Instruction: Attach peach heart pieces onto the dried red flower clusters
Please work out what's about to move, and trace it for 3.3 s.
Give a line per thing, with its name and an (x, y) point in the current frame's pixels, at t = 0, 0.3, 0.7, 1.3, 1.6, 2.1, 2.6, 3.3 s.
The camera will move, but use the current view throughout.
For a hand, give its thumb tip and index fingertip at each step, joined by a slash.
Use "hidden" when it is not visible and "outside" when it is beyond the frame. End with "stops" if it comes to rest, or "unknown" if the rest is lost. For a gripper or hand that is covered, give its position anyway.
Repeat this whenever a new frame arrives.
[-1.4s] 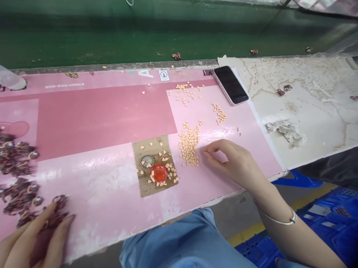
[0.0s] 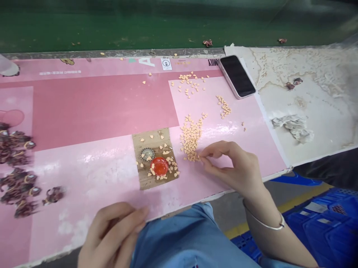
dark red flower cluster: hidden hidden hidden (120, 199) (125, 193) (126, 193) (139, 199) (138, 203)
small peach heart piece: (199, 158) (170, 203) (166, 201) hidden hidden hidden (163, 179) (163, 186)
right hand: (204, 156)/(209, 163) (174, 195)/(197, 221) (172, 196)/(188, 215) (185, 156)/(186, 163) (185, 155)/(184, 163) (186, 156)/(184, 167) (171, 173)/(191, 195) (169, 182)/(194, 200)

